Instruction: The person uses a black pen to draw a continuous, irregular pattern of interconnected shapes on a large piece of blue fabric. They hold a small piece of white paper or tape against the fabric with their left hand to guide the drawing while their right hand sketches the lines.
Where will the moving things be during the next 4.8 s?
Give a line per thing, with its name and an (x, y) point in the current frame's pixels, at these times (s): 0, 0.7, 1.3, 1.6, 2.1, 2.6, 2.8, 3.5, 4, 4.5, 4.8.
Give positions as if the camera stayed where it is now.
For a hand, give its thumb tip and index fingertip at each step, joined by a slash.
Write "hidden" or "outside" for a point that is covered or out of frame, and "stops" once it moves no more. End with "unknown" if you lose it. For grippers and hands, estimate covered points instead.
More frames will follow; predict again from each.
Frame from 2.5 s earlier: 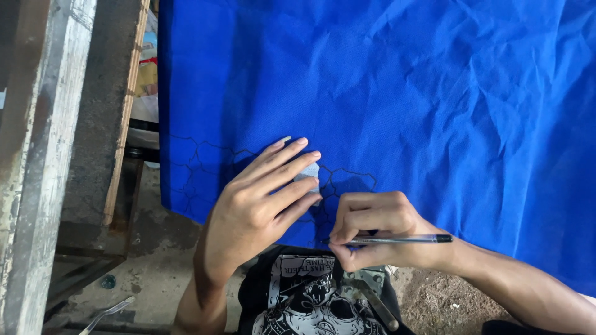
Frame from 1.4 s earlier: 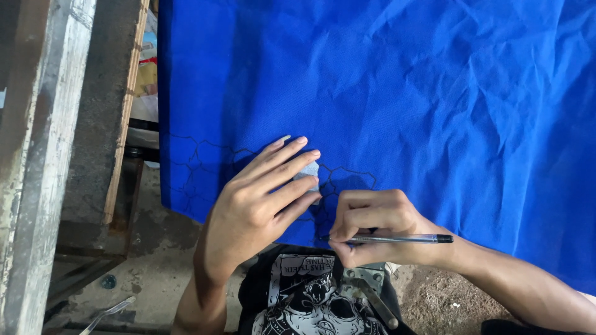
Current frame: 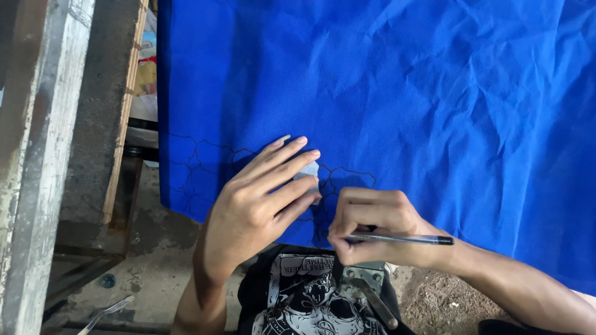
clear ballpoint pen with black end: (391, 238) (408, 200) (440, 173) (405, 205) (418, 185) (445, 172) (460, 179) (436, 241) (443, 249) (448, 250) (447, 255)
small white paper template: (307, 182) (307, 182) (308, 183) (309, 183) (315, 186) (333, 191) (360, 207) (379, 218) (381, 214) (388, 219) (388, 219)
left hand: (321, 191)/(319, 180) (322, 192)/(320, 179) (323, 195)/(320, 184) (323, 193)/(320, 184) (328, 199)/(327, 188) (338, 206)/(344, 194) (364, 225)/(367, 211) (386, 224)/(386, 212) (381, 225)/(382, 208) stops
right hand: (327, 239)/(348, 240) (349, 203)/(367, 203) (383, 153)/(392, 143) (343, 214)/(345, 205) (357, 191)/(357, 184) (385, 156)/(386, 161) (397, 155)/(396, 156) (392, 221)/(390, 201) (394, 223)/(396, 206) (389, 233)/(398, 212) (388, 239)/(396, 219)

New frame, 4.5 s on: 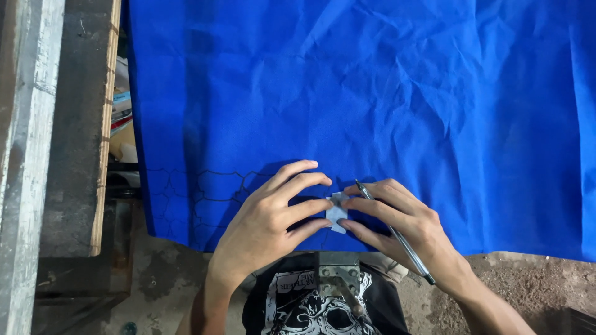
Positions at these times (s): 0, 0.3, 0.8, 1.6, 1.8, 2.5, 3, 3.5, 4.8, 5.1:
clear ballpoint pen with black end: (395, 232) (394, 237) (394, 237) (397, 235) (412, 235) (406, 251) (407, 258) stops
small white paper template: (337, 212) (337, 213) (336, 213) (352, 216) (353, 213) (345, 222) (345, 238) stops
left hand: (331, 218)/(329, 207) (331, 219)/(331, 205) (333, 223)/(334, 198) (329, 217)/(337, 198) (316, 213)/(337, 209) (327, 215)/(337, 206) (333, 234)/(334, 227) (332, 224)/(333, 222) (336, 240)/(332, 240) (337, 242)/(335, 243)
right hand: (342, 226)/(344, 205) (341, 231)/(342, 211) (340, 233)/(341, 210) (364, 217)/(346, 212) (371, 215)/(360, 214) (362, 231)/(355, 228) (354, 247)/(350, 240) (355, 250)/(349, 240) stops

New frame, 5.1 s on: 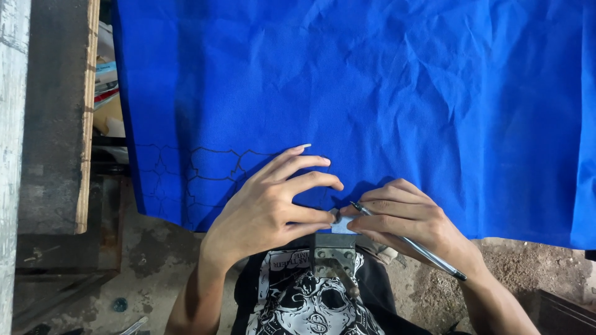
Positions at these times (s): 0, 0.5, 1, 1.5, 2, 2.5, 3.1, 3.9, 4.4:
clear ballpoint pen with black end: (407, 240) (408, 240) (407, 238) (406, 237) (412, 238) (421, 235) (435, 227) (436, 232) (432, 234)
small white paper template: (346, 222) (344, 221) (343, 221) (344, 225) (347, 223) (353, 224) (358, 222) stops
left hand: (336, 225)/(333, 226) (331, 208)/(333, 205) (324, 202)/(329, 201) (318, 227)/(333, 230) (323, 236)/(338, 227) (333, 229)/(339, 230) (347, 233)/(357, 232) stops
right hand: (357, 234)/(349, 224) (359, 236)/(350, 224) (358, 235)/(349, 224) (357, 233)/(352, 224) (362, 234)/(356, 223) (365, 230)/(363, 220) (387, 217)/(381, 192) (380, 232)/(386, 233) (376, 232)/(389, 234)

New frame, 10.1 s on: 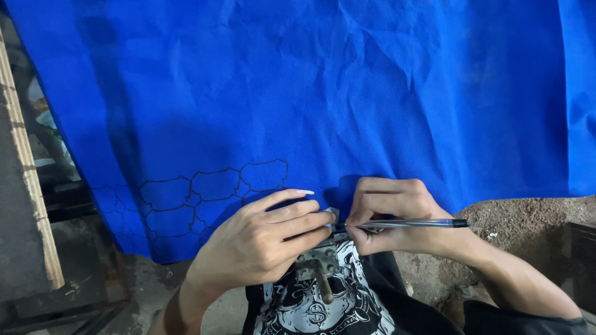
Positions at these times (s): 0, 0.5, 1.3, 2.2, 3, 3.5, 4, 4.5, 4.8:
clear ballpoint pen with black end: (401, 223) (400, 222) (405, 225) (409, 221) (411, 221) (410, 225) (408, 230) (409, 226) (414, 205)
right hand: (344, 226)/(360, 229) (344, 227)/(359, 230) (346, 227)/(368, 231) (348, 217)/(366, 225) (350, 215)/(367, 225) (348, 219)/(366, 225) (348, 221)/(365, 229) (349, 220)/(365, 226) (348, 210)/(366, 212)

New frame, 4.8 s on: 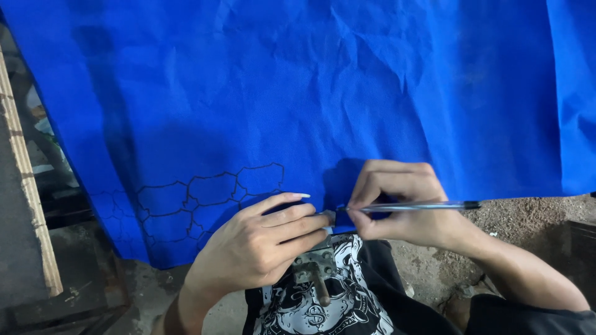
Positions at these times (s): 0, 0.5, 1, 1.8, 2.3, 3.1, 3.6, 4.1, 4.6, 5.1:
clear ballpoint pen with black end: (409, 207) (401, 202) (396, 209) (395, 211) (397, 209) (400, 211) (404, 212) (399, 210) (402, 197) (377, 206)
right hand: (344, 212)/(362, 214) (340, 211)/(355, 210) (337, 211)/(350, 213) (338, 209)/(353, 216) (339, 211)/(354, 215) (340, 211)/(358, 216) (340, 211)/(358, 217) (339, 210)/(357, 216) (347, 200)/(350, 193) (329, 218)/(330, 202)

